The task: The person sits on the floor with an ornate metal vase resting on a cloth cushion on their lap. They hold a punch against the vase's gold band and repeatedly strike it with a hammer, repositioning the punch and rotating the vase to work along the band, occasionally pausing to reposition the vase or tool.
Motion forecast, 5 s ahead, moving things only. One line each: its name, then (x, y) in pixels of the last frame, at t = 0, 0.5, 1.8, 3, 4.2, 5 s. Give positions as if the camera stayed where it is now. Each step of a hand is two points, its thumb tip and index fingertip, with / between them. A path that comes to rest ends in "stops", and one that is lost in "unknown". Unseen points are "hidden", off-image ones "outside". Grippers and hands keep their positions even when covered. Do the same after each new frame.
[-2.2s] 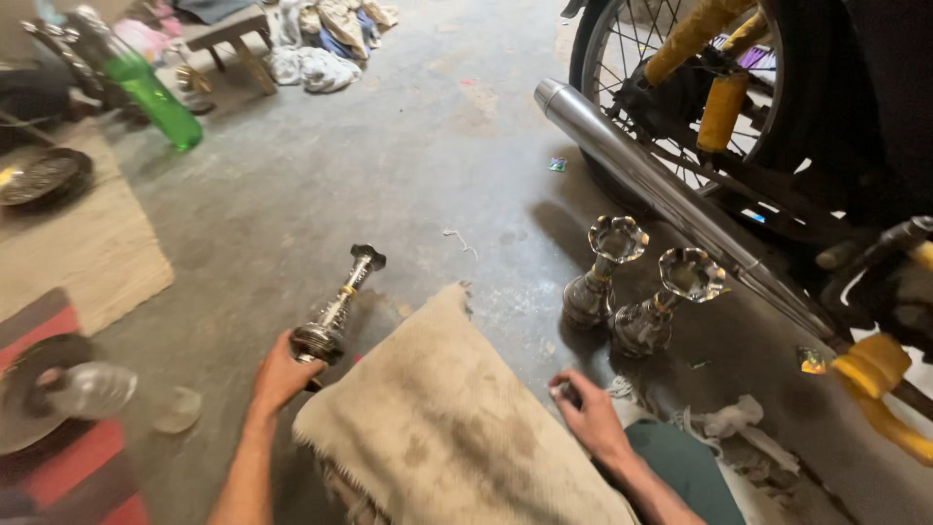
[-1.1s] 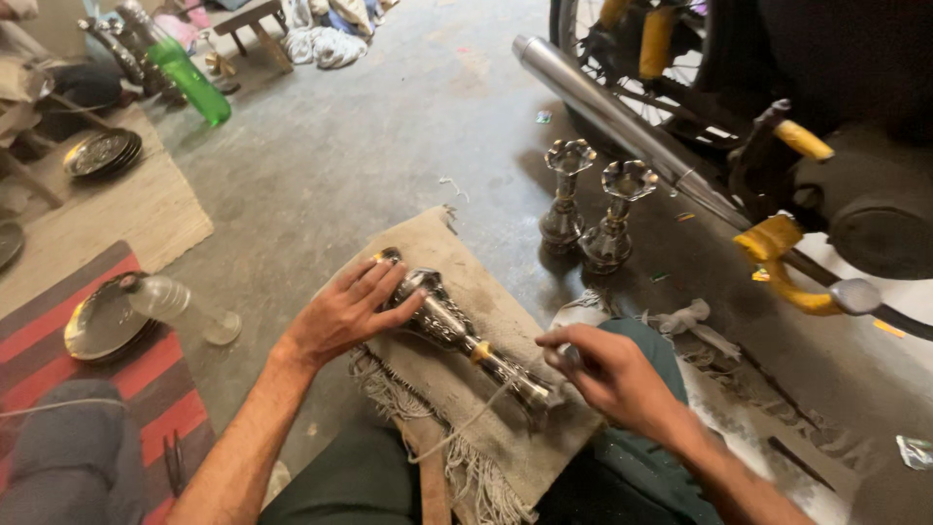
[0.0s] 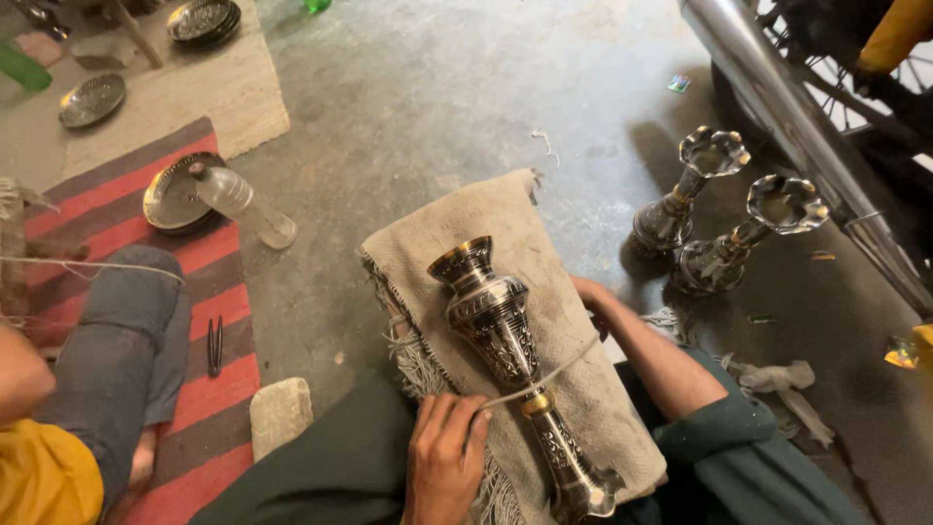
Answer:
ornate metal vase with gold band: (522, 373) (522, 371) (531, 393) (541, 405) (535, 359) (541, 359)
flat wooden strip: hidden hidden hidden hidden (450, 308) (517, 325)
loop of pale cord: (536, 385) (535, 382) (542, 340) (531, 372) (498, 344) (532, 331)
left hand: (483, 415)/(480, 397) (483, 414)/(483, 392) (525, 371)/(521, 357) (510, 403)/(509, 381) (437, 358)/(430, 305) (491, 368)/(499, 326)
right hand: (506, 302)/(497, 308) (523, 275)/(516, 272) (571, 310)/(565, 297) (519, 371)/(514, 351) (494, 365)/(503, 295) (550, 501)/(590, 377)

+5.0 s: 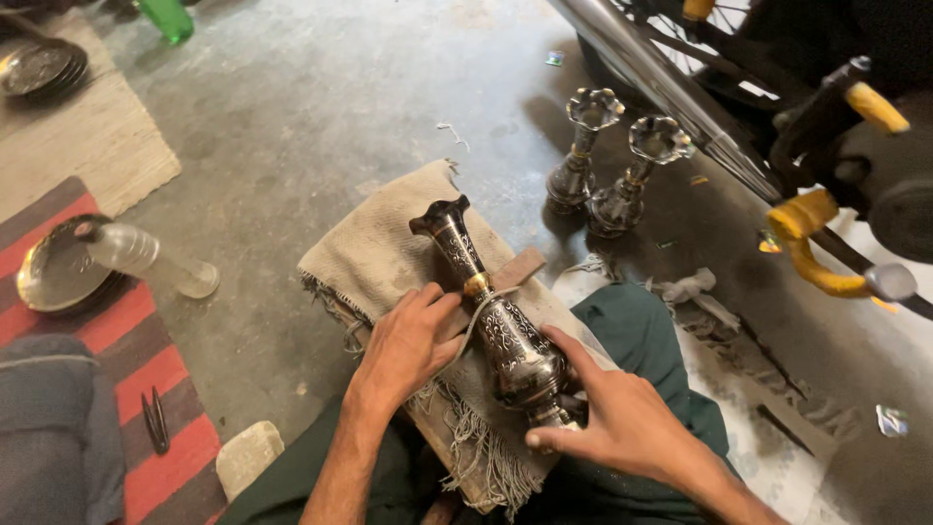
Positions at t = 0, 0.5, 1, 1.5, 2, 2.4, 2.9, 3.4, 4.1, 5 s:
ornate metal vase with gold band: (499, 321) (460, 304) (457, 299) (460, 299) (452, 303) (453, 297) stops
wooden mallet with red stripe: hidden hidden hidden hidden hidden hidden hidden hidden (352, 381) (348, 320)
dark metal punch: hidden hidden hidden hidden (585, 270) (583, 258) (546, 249) (476, 289) (456, 297) (455, 302)
flat wooden strip: (469, 298) (439, 290) (436, 312) stops
loop of pale cord: (484, 302) (453, 284) (512, 317) (523, 368) (496, 389) stops
left hand: (456, 344)/(453, 303) (429, 336)/(424, 303) (510, 358)/(499, 341) (539, 409)/(529, 373) (577, 364)/(573, 349) (608, 380)/(605, 367) (490, 469)/(488, 465) (448, 501)/(441, 470) (373, 417)/(328, 346) (365, 346)/(338, 262)
right hand: (539, 439)/(545, 324) (539, 374)/(518, 302) (535, 373)/(531, 282) (541, 352)/(541, 314) (586, 281)/(584, 271) (583, 264)/(572, 256) (543, 264)/(529, 231) (479, 308)/(465, 279) (466, 312)/(448, 281) (469, 311)/(447, 278)

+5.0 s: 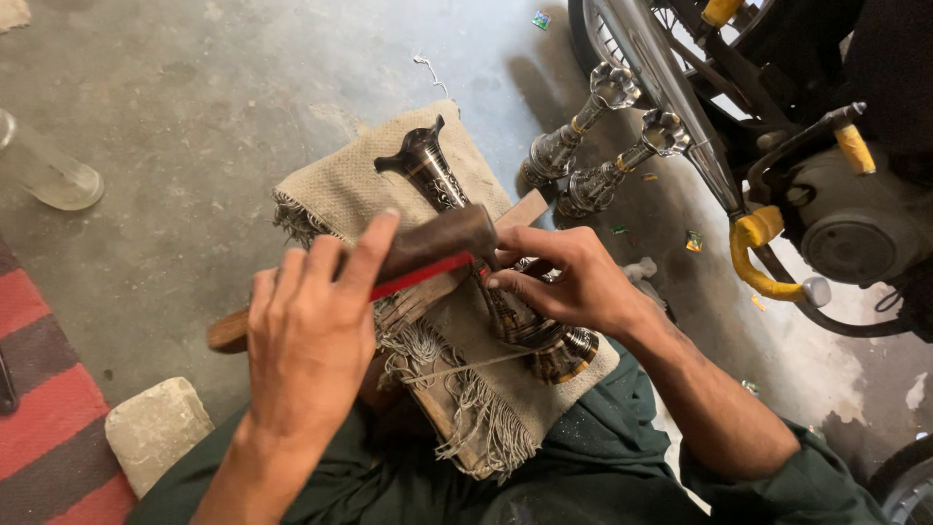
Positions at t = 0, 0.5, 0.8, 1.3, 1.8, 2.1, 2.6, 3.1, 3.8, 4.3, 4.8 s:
wooden mallet with red stripe: (372, 274) (379, 272) (384, 265) (357, 258) (364, 251) (374, 259) (364, 254) (333, 299) (353, 300) (387, 268) (382, 251)
dark metal punch: (487, 268) (487, 273) (487, 265) (487, 261) (488, 262) (487, 262) (485, 261) (517, 221) (477, 255) stops
left hand: (377, 305)/(380, 204) (375, 296)/(387, 205) (372, 290)/(396, 203) (372, 286)/(349, 186) (377, 286)/(387, 196) (373, 284)/(382, 199) (369, 282)/(354, 190) (353, 333)/(320, 270) (359, 347)/(325, 286) (374, 305)/(363, 203) (365, 286)/(356, 190)
right hand: (499, 280)/(482, 241) (500, 282)/(482, 244) (497, 287)/(481, 249) (499, 283)/(485, 247) (499, 285)/(483, 251) (499, 285)/(484, 251) (499, 283)/(481, 247) (514, 248)/(493, 224) (494, 281)/(468, 255) (490, 281)/(464, 256) (493, 278)/(481, 260)

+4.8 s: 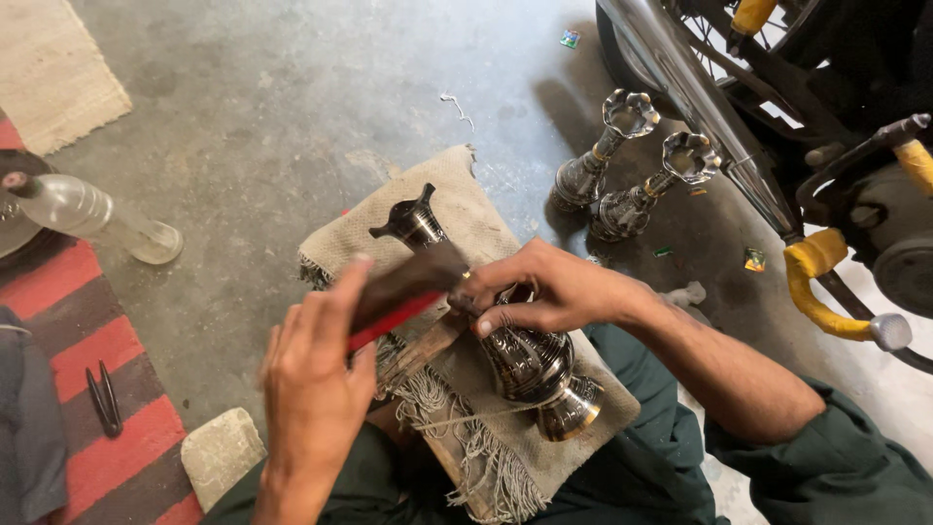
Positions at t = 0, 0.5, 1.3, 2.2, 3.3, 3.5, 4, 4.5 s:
wooden mallet with red stripe: (379, 309) (334, 301) (367, 341) (425, 503) (419, 497) (412, 498) (385, 329) (374, 302)
dark metal punch: (466, 306) (466, 304) (471, 303) (633, 308) (533, 291) (509, 287) (498, 296) (494, 300)
left hand: (367, 342)/(349, 258) (372, 335)/(340, 251) (380, 386)/(353, 323) (420, 506)/(421, 452) (432, 496)/(403, 444) (423, 519)/(411, 478) (370, 374)/(371, 273) (361, 325)/(399, 230)
right hand: (483, 335)/(473, 315) (483, 333)/(456, 298) (483, 331)/(460, 298) (627, 314)/(633, 289) (529, 311)/(522, 279) (505, 313)/(496, 279) (499, 315)/(490, 280) (496, 317)/(488, 277)

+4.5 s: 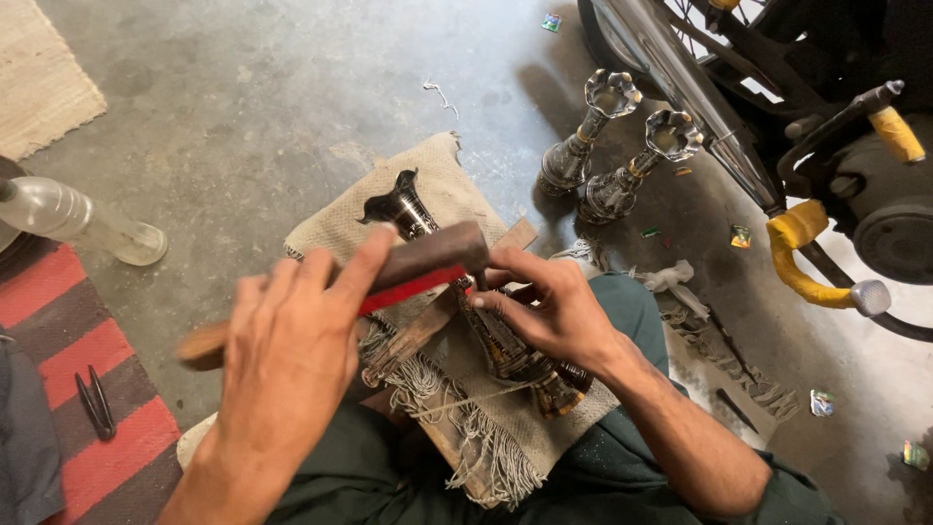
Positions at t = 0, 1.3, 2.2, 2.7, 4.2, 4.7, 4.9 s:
wooden mallet with red stripe: (357, 289) (356, 269) (371, 287) (383, 275) (377, 275) (356, 406) (408, 492)
dark metal punch: (480, 283) (472, 279) (482, 278) (478, 281) (486, 290) (566, 242) (576, 250)
left hand: (346, 313)/(379, 214) (355, 298)/(362, 206) (366, 334)/(354, 241) (349, 309)/(382, 212) (343, 294)/(397, 205) (339, 455)/(341, 372) (406, 511)/(402, 461)
right hand: (482, 300)/(473, 260) (481, 300)/(466, 263) (488, 303)/(472, 264) (484, 309)/(471, 270) (488, 311)/(479, 271) (563, 254)/(560, 230) (573, 260)/(568, 239)

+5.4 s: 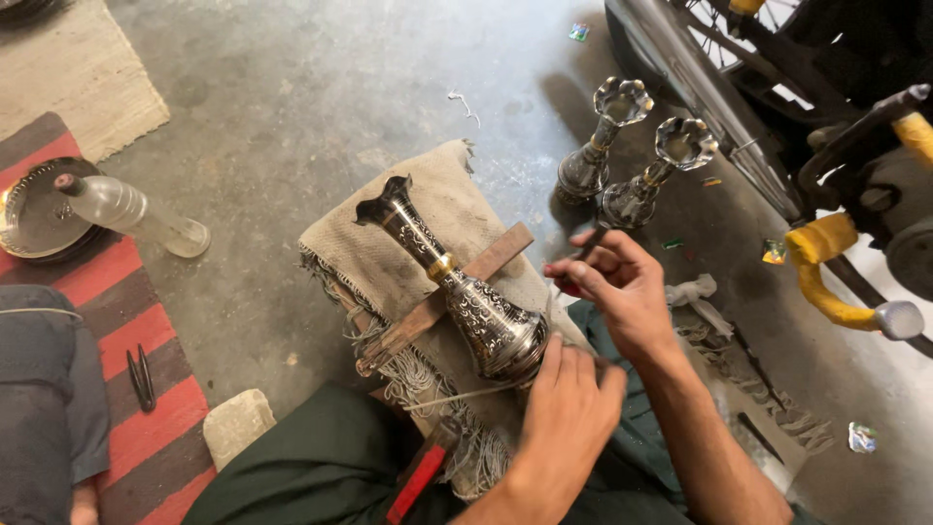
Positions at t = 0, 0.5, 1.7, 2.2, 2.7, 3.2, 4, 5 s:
wooden mallet with red stripe: (418, 481) (418, 481) (375, 345) (365, 322) (364, 324) (353, 317) (357, 322) (351, 356)
dark metal punch: (583, 254) (613, 262) (458, 307) (457, 308) (454, 306) (448, 304) (453, 304) (455, 295)
left hand: (600, 385)/(597, 359) (596, 390)/(590, 382) (383, 385)/(355, 324) (363, 357)/(349, 277) (363, 347)/(342, 271) (362, 348)/(344, 272) (365, 358)/(342, 279) (367, 392)/(339, 351)
right hand: (577, 269)/(576, 245) (606, 284)/(603, 258) (471, 333)/(456, 299) (471, 331)/(456, 303) (470, 331)/(457, 303) (466, 331)/(451, 303) (471, 333)/(450, 298) (468, 323)/(447, 287)

